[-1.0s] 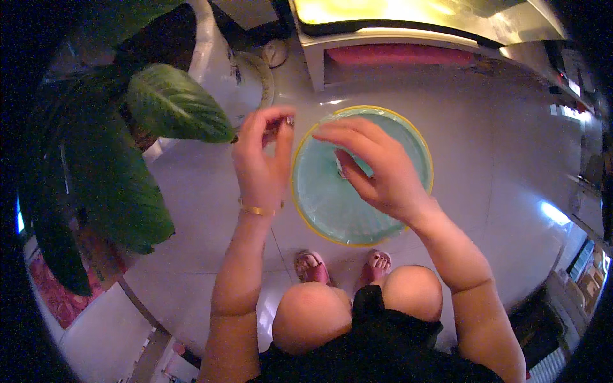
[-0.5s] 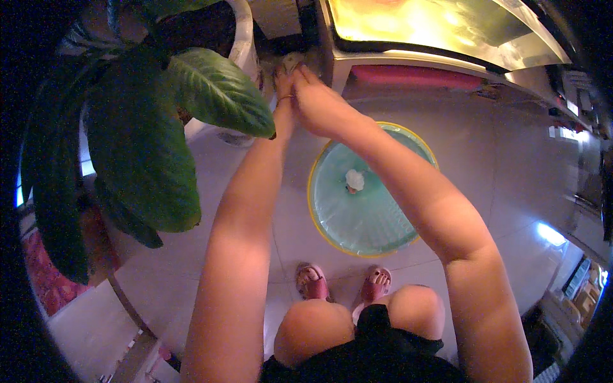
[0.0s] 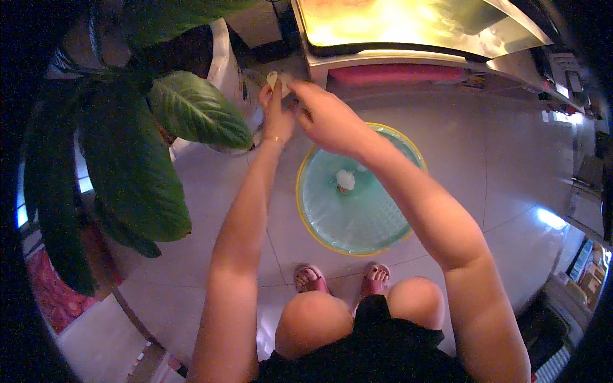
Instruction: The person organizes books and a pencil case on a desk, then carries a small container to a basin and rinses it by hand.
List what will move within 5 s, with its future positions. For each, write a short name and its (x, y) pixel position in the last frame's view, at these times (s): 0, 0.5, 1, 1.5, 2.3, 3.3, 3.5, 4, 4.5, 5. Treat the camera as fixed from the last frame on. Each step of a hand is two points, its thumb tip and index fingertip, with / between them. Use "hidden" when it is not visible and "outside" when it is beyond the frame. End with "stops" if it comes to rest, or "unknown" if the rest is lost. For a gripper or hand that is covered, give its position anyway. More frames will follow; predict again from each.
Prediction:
round massager with metal balls: (278, 82) (359, 178) (370, 194) (349, 202) (401, 227) (481, 164) (479, 128) (455, 61) (470, 69) (489, 80)
left hand: (293, 96)/(280, 78) (328, 221)/(321, 157) (325, 173)/(368, 172) (314, 186)/(345, 183) (363, 203)/(383, 205) (462, 194)/(479, 160) (450, 186)/(472, 161) (442, 148)/(462, 125) (465, 95)/(489, 77) (442, 157)/(473, 131)
right hand: (304, 112)/(292, 88) (367, 207)/(379, 123) (373, 224)/(404, 130) (365, 208)/(383, 146) (372, 200)/(369, 184) (450, 165)/(473, 155) (455, 124)/(476, 117) (442, 52)/(466, 55) (442, 58)/(455, 53) (445, 163)/(460, 148)

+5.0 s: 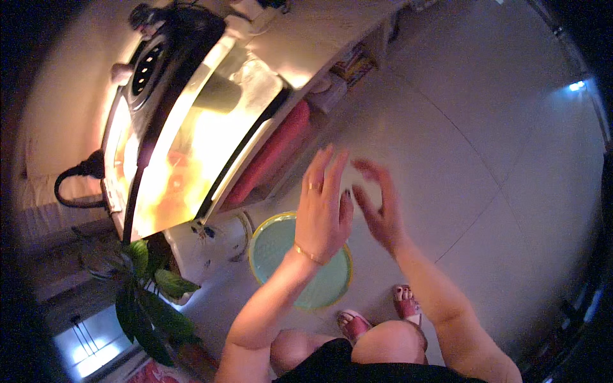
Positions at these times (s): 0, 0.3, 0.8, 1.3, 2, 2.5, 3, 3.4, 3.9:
teal waste bin with yellow rim: (299, 261) (299, 261) (357, 200) (363, 145) stops
small pale scrap: hidden hidden hidden hidden (422, 200) (414, 197) (404, 256) hidden hidden
left hand: (338, 197)/(340, 154) (274, 274)/(250, 251) (326, 247)/(314, 229) (330, 191)/(315, 173) (392, 248)/(388, 239) (395, 248)/(392, 238) (413, 258)/(408, 243) (366, 202)/(348, 173) outside
right hand: (355, 192)/(362, 164) (348, 261)/(360, 238) (407, 216)/(412, 208) (422, 166)/(416, 169) (417, 200)/(424, 189) (410, 197)/(411, 195) (411, 247)/(410, 246) (392, 184)/(390, 137) outside

